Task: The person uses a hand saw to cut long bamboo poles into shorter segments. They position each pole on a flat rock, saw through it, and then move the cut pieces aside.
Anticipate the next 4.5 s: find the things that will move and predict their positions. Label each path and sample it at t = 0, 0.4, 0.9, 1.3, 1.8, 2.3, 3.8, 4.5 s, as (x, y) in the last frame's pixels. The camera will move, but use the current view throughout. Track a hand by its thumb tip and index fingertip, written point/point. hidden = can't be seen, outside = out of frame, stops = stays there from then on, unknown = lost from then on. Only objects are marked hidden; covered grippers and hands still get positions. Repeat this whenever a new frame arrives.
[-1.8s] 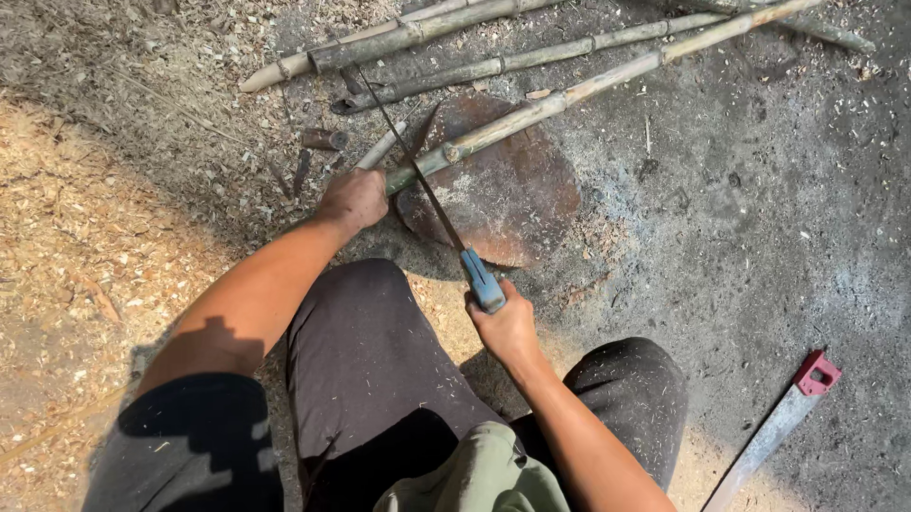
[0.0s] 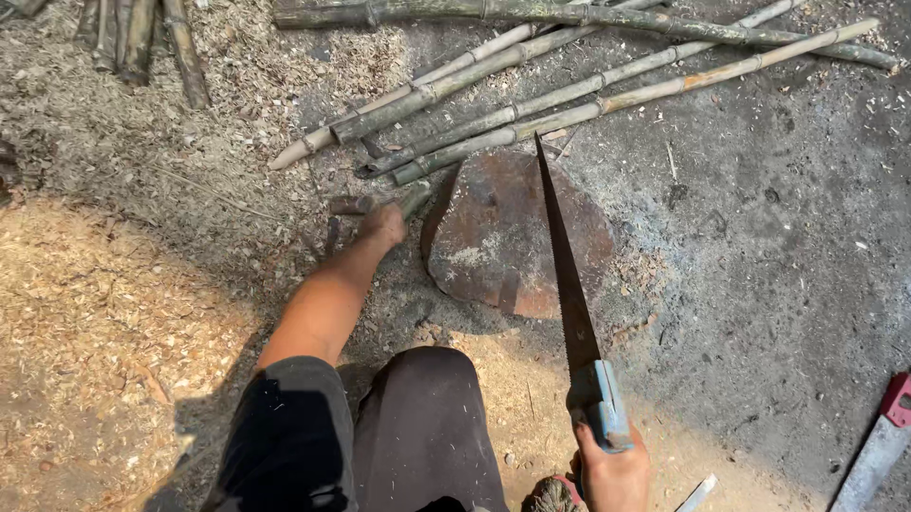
hand saw with blue handle: (576, 313) (589, 283) (556, 282) (642, 320) (691, 278) (758, 273) (560, 197) (573, 229)
long pale bamboo pole with orange patches: (641, 95) (641, 95) (641, 95) (641, 95) (641, 95) (542, 124) (596, 128) (596, 128)
short green bamboo segment: (406, 206) outside stops
short whitish pointed stick: (397, 230) (397, 230) (396, 212) (395, 198) (447, 148) (382, 154) (591, 462) (614, 440)
left hand: (397, 207)/(382, 180) (348, 141)/(334, 95) (405, 188)/(402, 179) (382, 227)/(372, 215) (418, 168)/(411, 159) (369, 176)/(355, 160) (584, 478)/(591, 462) (601, 464)/(589, 451)
right hand: (584, 416)/(592, 423) (608, 389)/(611, 410) (610, 458)/(646, 433) (688, 474)/(724, 458) (686, 459)/(710, 457) (753, 429)/(781, 427) (555, 325)/(567, 292) (622, 478)/(635, 456)

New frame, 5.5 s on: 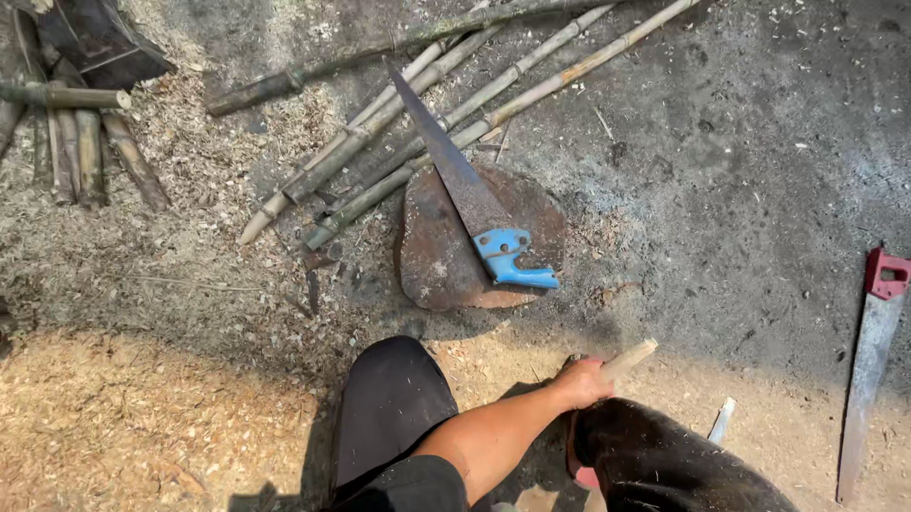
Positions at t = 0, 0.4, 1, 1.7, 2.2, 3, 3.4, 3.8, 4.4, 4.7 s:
hand saw with blue handle: (470, 196) (470, 196) (470, 196) (497, 171) (479, 146) (503, 172) (502, 206) (468, 236) stops
long pale bamboo pole with orange patches: (520, 104) (520, 104) (520, 104) (520, 104) (541, 85) (543, 77) (542, 88) (544, 121) (541, 136) (543, 137)
short whitish pointed stick: (609, 370) (598, 377) (477, 292) (332, 189) (363, 183) (388, 188) (388, 251) (384, 266) (382, 273) (378, 277)
left hand: (619, 393)/(609, 380) (607, 409)/(595, 395) (576, 403)/(566, 398) (344, 217)/(320, 193) (365, 195)/(365, 180) (366, 228)/(366, 203) (385, 275)/(379, 231) (395, 276)/(382, 257) (419, 274)/(390, 258) (422, 275)/(380, 263)
right hand: (594, 385)/(597, 369) (630, 391)/(634, 381) (635, 302)/(640, 294) (513, 274)/(534, 257) (513, 276)/(537, 260) (568, 261)/(572, 266) (561, 280)/(564, 279) (545, 295)/(553, 297) (555, 261)/(565, 269) (561, 259)/(569, 267)

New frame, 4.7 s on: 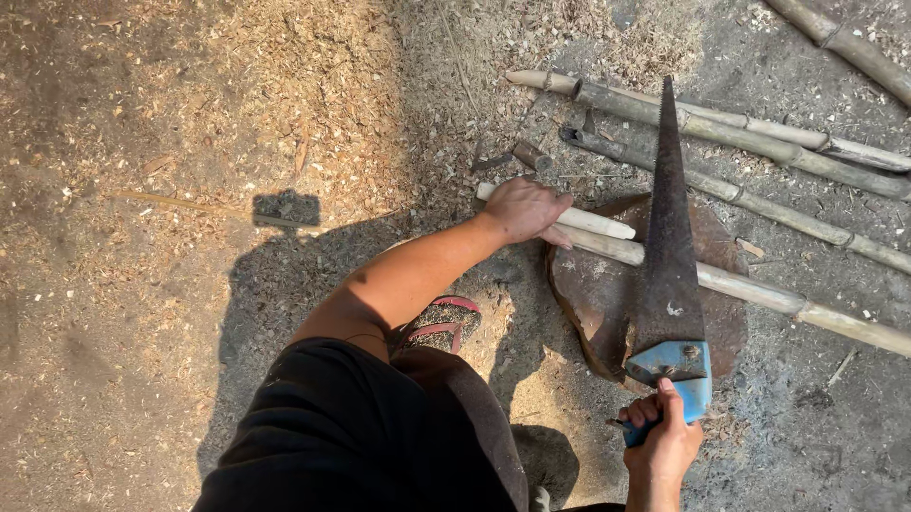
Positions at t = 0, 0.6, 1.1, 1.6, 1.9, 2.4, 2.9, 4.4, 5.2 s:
hand saw with blue handle: (669, 277) (672, 284) (643, 269) (641, 269) (638, 280) (626, 293) (635, 246) (634, 339) (631, 260)
long pale bamboo pole with orange patches: (769, 297) (784, 315) (836, 310) (845, 300) (837, 312) (834, 312) (847, 290) (838, 270) (855, 245)
short whitish pointed stick: (558, 212) (567, 218) (562, 198) (560, 200) (552, 162) stops
left hand: (565, 252)/(551, 206) (560, 250)/(565, 201) (557, 231)/(564, 185) (560, 234)/(564, 179) (572, 242)/(568, 208) (578, 239)/(549, 222) (580, 237)/(543, 225) (551, 210)/(548, 212) (550, 210)/(549, 209)
right hand: (665, 382)/(661, 395) (659, 378)/(657, 390) (601, 374)/(601, 387) (600, 367)/(605, 378) (598, 375)/(599, 387) (594, 386)/(603, 393) (594, 369)/(596, 383) (600, 419)/(616, 417) (603, 351)/(622, 361)

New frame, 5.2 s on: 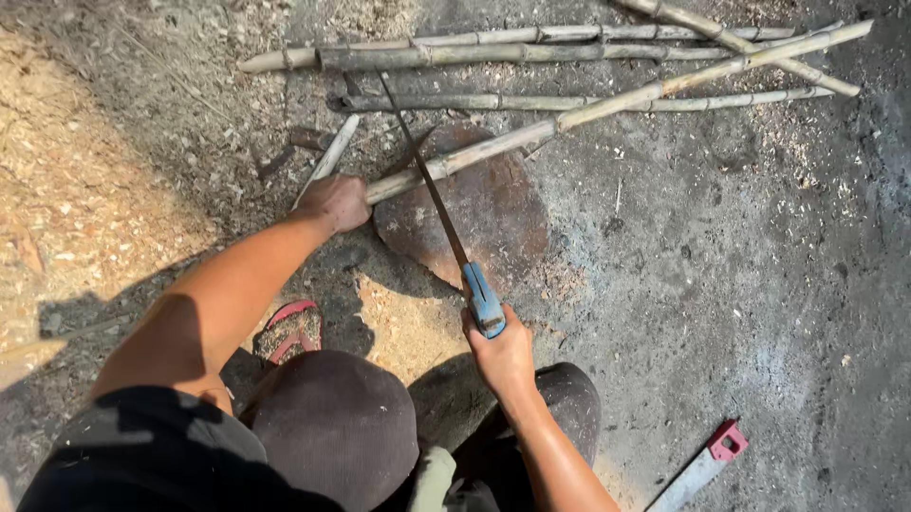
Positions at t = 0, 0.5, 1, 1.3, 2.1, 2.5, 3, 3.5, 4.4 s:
hand saw with blue handle: (447, 228) (475, 298) (474, 299) (458, 225) (571, 285) (570, 253) (574, 236) (582, 248) (577, 248)
long pale bamboo pole with orange patches: (598, 110) (601, 129) (594, 136) (614, 135) (651, 242) (637, 225) (634, 229) (645, 214) (632, 228)
left hand: (357, 208)/(356, 206) (364, 201)/(366, 197) (363, 207)/(368, 202) (375, 214)/(381, 199) (521, 220)/(498, 198) (521, 207)/(492, 190) (514, 214)/(491, 196) (517, 210)/(492, 193) (524, 208)/(498, 191)
right hand: (466, 319)/(485, 313) (489, 388)/(507, 370) (481, 369)/(497, 358) (477, 311)/(497, 307) (568, 360)/(564, 370) (565, 329)/(562, 341) (564, 303)/(561, 317) (575, 328)/(570, 340) (573, 315)/(569, 331)

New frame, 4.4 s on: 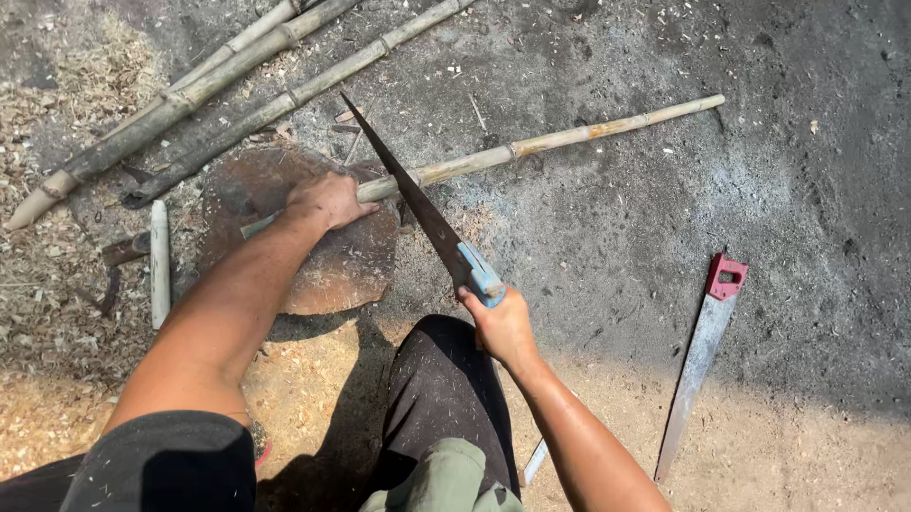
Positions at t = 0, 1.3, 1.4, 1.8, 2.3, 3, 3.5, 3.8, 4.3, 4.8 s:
hand saw with blue handle: (434, 225) (450, 285) (475, 327) (429, 245) (403, 211) (427, 249) (411, 213) (482, 325) (489, 296) (402, 249)
long pale bamboo pole with orange patches: (505, 154) (495, 158) (498, 162) (504, 161) (500, 172) (506, 166) (503, 156) (509, 160) (534, 163) (483, 150)
left hand: (376, 206)/(347, 201) (372, 212)/(340, 211) (372, 214)/(341, 212) (372, 218)/(341, 214) (370, 220)/(337, 213) (373, 220)/(342, 214) (376, 221)/(346, 213) (382, 219)/(353, 210) (413, 225)/(381, 216) (346, 221)/(316, 212)
right hand: (463, 299)/(474, 312) (481, 363)/(490, 369) (502, 398)/(509, 402) (460, 318)/(469, 325) (435, 285)/(449, 292) (459, 331)/(470, 334) (451, 299)/(462, 310) (507, 388)/(516, 379) (453, 287)/(464, 305) (427, 326)/(439, 323)

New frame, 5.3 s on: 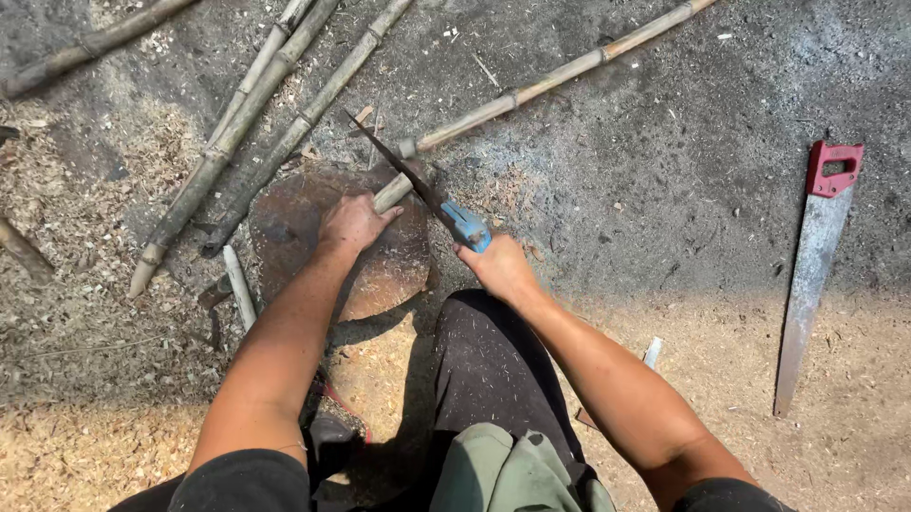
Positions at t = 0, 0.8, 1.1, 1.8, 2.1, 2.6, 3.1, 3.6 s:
hand saw with blue handle: (424, 193) (411, 169) (399, 135) (423, 120) (424, 131) (407, 173) (416, 129) (414, 123)
short whitish pointed stick: (241, 290) (241, 290) (241, 290) (241, 290) (241, 290) (261, 250) (183, 145) (237, 177)
short pale green bamboo segment: (367, 213) (350, 204) (184, 219) (204, 277) outside outside stops
thick grey-green bamboo pole: (249, 111) (249, 111) (249, 111) (249, 111) (249, 111) (249, 111) (249, 111) outside
left hand: (404, 209)/(375, 205) (371, 217)/(350, 202) (222, 211)/(211, 214) (215, 286)/(215, 275) (8, 198)/outside (306, 292)/(291, 287) (222, 182)/(205, 173) (276, 202)/(268, 200)
right hand: (461, 243)/(480, 251) (418, 243)/(440, 248) (395, 241)/(424, 228) (397, 216)/(424, 208) (403, 215)/(426, 204) (389, 209)/(410, 191) (390, 236)/(415, 222) (389, 235)/(413, 221)

